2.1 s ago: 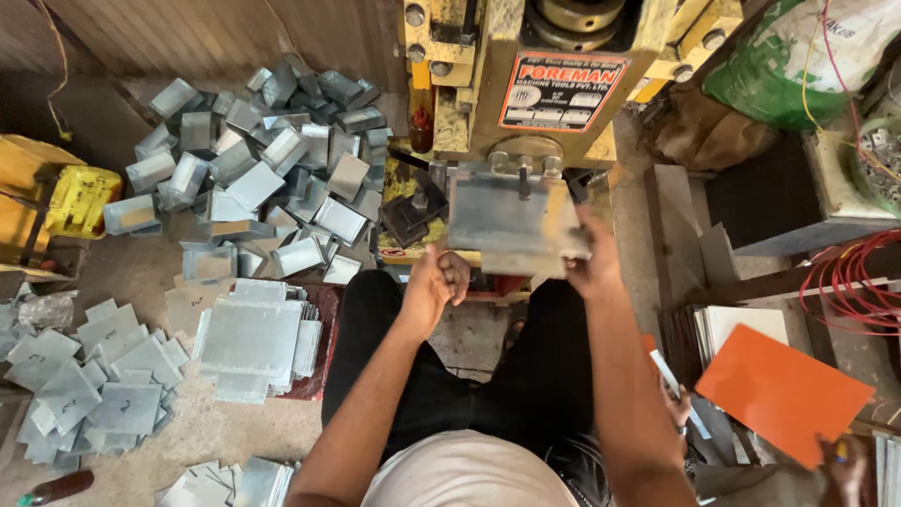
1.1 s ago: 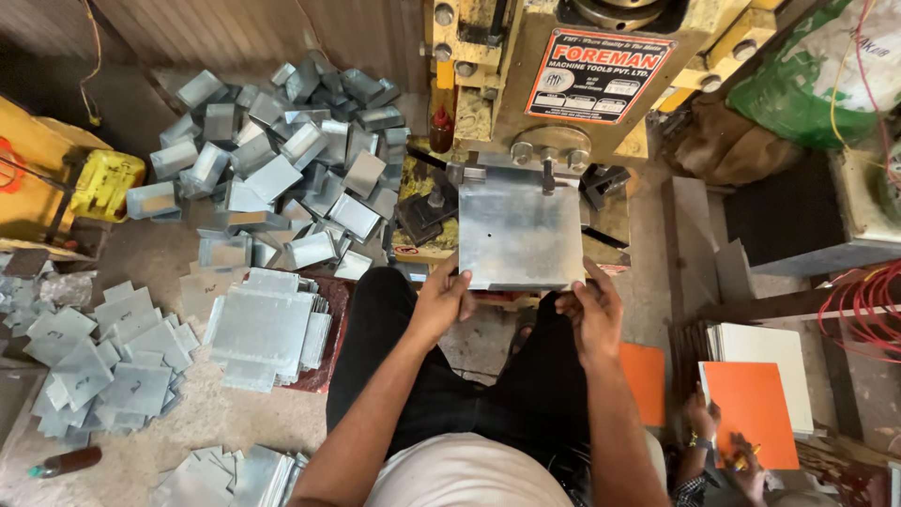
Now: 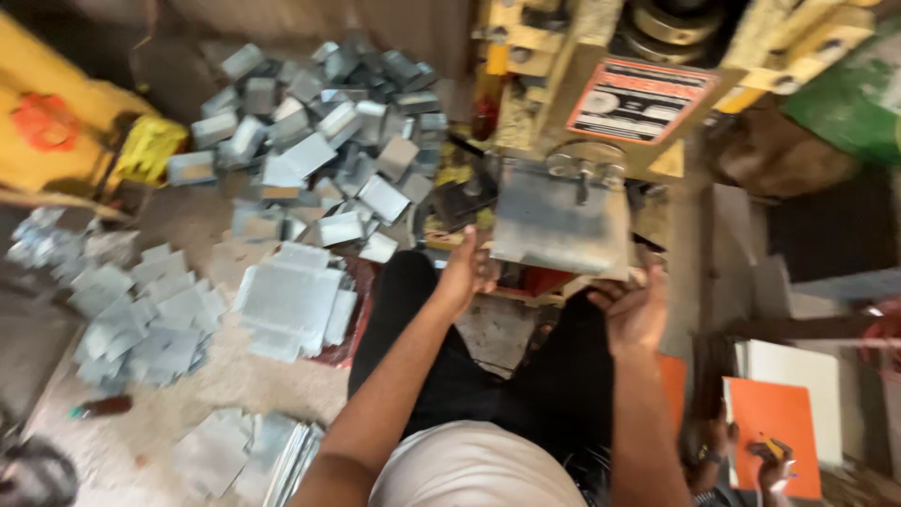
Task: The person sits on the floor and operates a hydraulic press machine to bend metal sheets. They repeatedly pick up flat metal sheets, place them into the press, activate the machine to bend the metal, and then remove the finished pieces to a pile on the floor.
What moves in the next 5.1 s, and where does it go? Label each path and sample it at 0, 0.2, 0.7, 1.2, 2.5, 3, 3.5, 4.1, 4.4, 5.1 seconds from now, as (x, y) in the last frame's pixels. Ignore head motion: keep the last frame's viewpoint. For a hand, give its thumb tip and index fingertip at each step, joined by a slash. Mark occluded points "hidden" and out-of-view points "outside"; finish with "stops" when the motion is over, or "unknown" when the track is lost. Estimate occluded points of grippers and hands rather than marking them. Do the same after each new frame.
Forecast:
galvanized metal sheet: (560, 223) (570, 213) (533, 246) (575, 220) (576, 224) (597, 214) (622, 250) (601, 203) (599, 201) (595, 211)
left hand: (469, 228)/(499, 232) (475, 242)/(507, 234) (538, 249)/(560, 250) (507, 263)/(508, 249) (526, 323)/(525, 330) (569, 247)/(569, 264) (494, 239)/(533, 248) (517, 242)/(507, 221) stops
right hand: (660, 268)/(630, 256) (658, 229)/(613, 235) (534, 215)/(521, 215) (575, 286)/(564, 287) (563, 279)/(563, 279) (611, 290)/(577, 290) (635, 284)/(659, 261) (596, 252)/(632, 221) (589, 258)/(626, 226) (595, 253)/(629, 227)

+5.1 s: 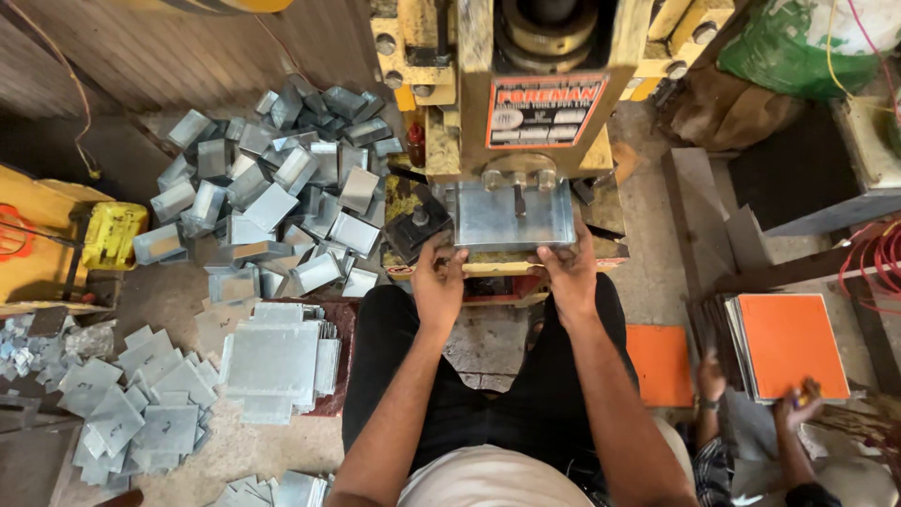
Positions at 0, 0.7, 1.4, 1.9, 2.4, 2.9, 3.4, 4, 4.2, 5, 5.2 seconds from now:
galvanized metal sheet: (514, 215) (532, 257) (301, 247) (237, 225) stops
galvanized metal sheet: (272, 361) (272, 361) (272, 361) (279, 363) (276, 371) (280, 370) (282, 369) (279, 361) (274, 331) (501, 265) (526, 256)
left hand: (463, 253)/(450, 237) (477, 325)/(475, 302) (306, 338)/(311, 319) (306, 403)/(241, 393) (305, 422)/(246, 416) (315, 421)/(260, 415) (338, 414)/(297, 419) (285, 392)/(294, 393) (284, 372)/(281, 373) (499, 341)/(505, 327) (456, 310)/(470, 305)
right hand: (541, 249)/(568, 216) (583, 264)/(590, 256) (432, 374)/(416, 369) (458, 349)/(447, 343) (451, 355)/(439, 353) (455, 354)/(444, 352) (454, 352)/(443, 351) (459, 351)/(449, 352) (462, 359)/(454, 357) (563, 299)/(562, 270) (586, 294)/(584, 267)

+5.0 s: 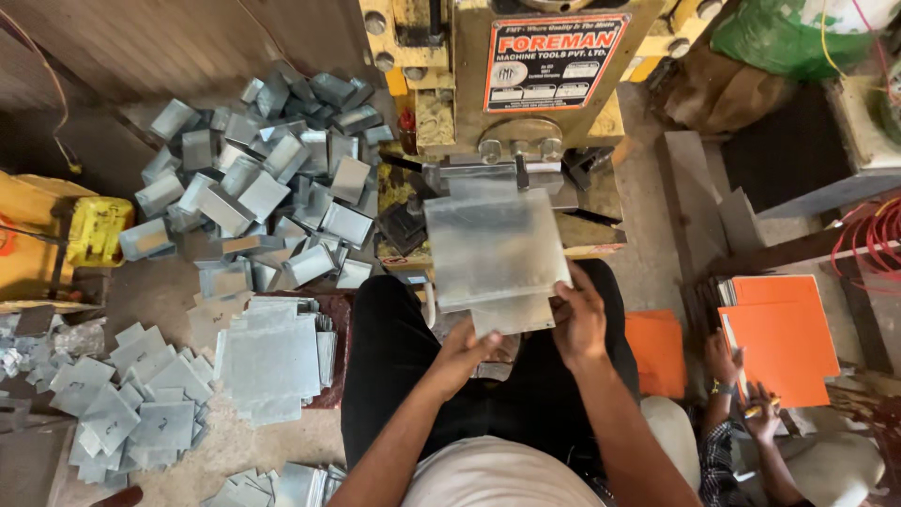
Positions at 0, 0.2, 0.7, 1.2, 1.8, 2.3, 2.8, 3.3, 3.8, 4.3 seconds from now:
galvanized metal sheet: (496, 253) (520, 244) (514, 238) (513, 238) (512, 213) (507, 234) (508, 226) (509, 227) (519, 220) (549, 220)
left hand: (493, 330)/(500, 317) (450, 300)/(464, 295) (458, 279)/(465, 278) (449, 272)/(465, 271) (444, 258)/(473, 247) (483, 278)/(486, 259) (449, 266)/(463, 271) (442, 262)/(462, 269) (437, 252)/(478, 266) (502, 271)/(510, 258)
right hand: (558, 288)/(557, 258) (581, 282)/(579, 255) (572, 275)/(581, 245) (593, 261)/(577, 245) (597, 222)/(577, 214) (596, 317)/(581, 299) (576, 270)/(579, 245) (598, 255)/(574, 243) (604, 211)/(572, 218) (601, 245)/(595, 236)

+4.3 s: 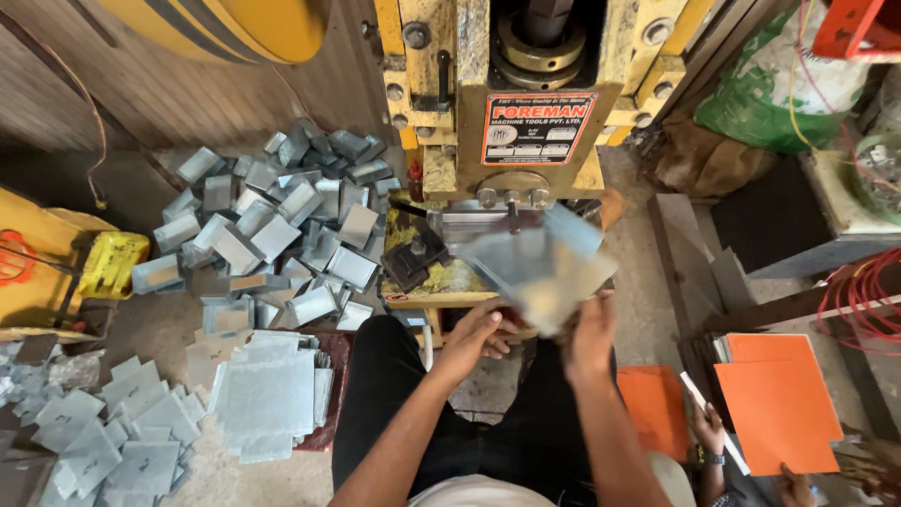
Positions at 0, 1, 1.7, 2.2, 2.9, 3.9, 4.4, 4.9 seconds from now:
galvanized metal sheet: (539, 270) (501, 269) (524, 309) (505, 267) (502, 252) (477, 319) (262, 197) hidden
galvanized metal sheet: (266, 396) (266, 396) (266, 396) (266, 396) (266, 396) (266, 396) (266, 396) (267, 415)
left hand: (495, 318)/(503, 304) (494, 368)/(505, 362) (497, 324)/(497, 343) (479, 318)/(450, 284) (465, 286)/(448, 256) (429, 338)/(424, 339) (280, 322)/(282, 302) (250, 459)/(241, 480)
right hand: (588, 295)/(583, 287) (516, 312)/(521, 311) (610, 299)/(562, 294) (529, 303)/(563, 269) (524, 284)/(552, 255) (528, 336)/(541, 308) (472, 383)/(460, 374) (488, 372)/(479, 367)

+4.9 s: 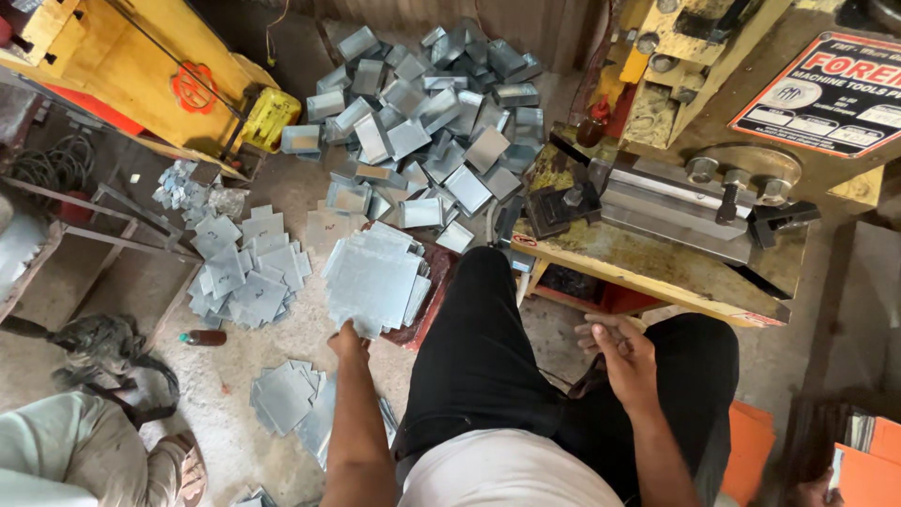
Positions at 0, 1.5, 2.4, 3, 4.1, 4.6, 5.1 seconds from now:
galvanized metal sheet: (372, 282) (622, 270) (592, 275) (631, 283) (662, 252) stops
left hand: (349, 311)/(337, 325) (567, 308)/(567, 287) (538, 296)/(557, 292) (576, 315)/(590, 304) (589, 276)/(594, 277) (588, 259)/(597, 258) (579, 249)/(599, 245)
right hand: (597, 328)/(588, 319) (628, 343)/(623, 328) (533, 363)/(566, 314) (561, 363)/(613, 311) (728, 302)/(731, 273) (724, 294)/(736, 269) (760, 292)/(733, 268)

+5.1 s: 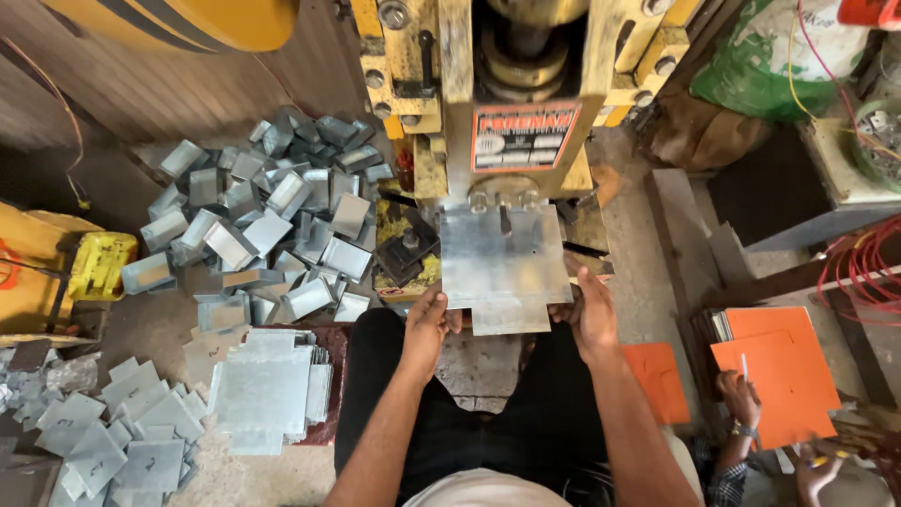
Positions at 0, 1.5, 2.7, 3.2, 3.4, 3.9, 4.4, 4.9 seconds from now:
galvanized metal sheet: (504, 262) (505, 258) (504, 244) (489, 241) (490, 242) (499, 244) stops
left hand: (439, 290)/(457, 278) (452, 305)/(462, 303) (418, 282)/(454, 274) (453, 286)/(453, 272) (456, 287)/(451, 266) (470, 293)/(463, 270) (455, 288)/(456, 265) (454, 289)/(455, 265)
right hand: (584, 267)/(563, 254) (573, 288)/(570, 263) (564, 233)/(555, 237) (511, 294)/(509, 279) (513, 291)/(504, 290) (522, 290)/(516, 288) stops

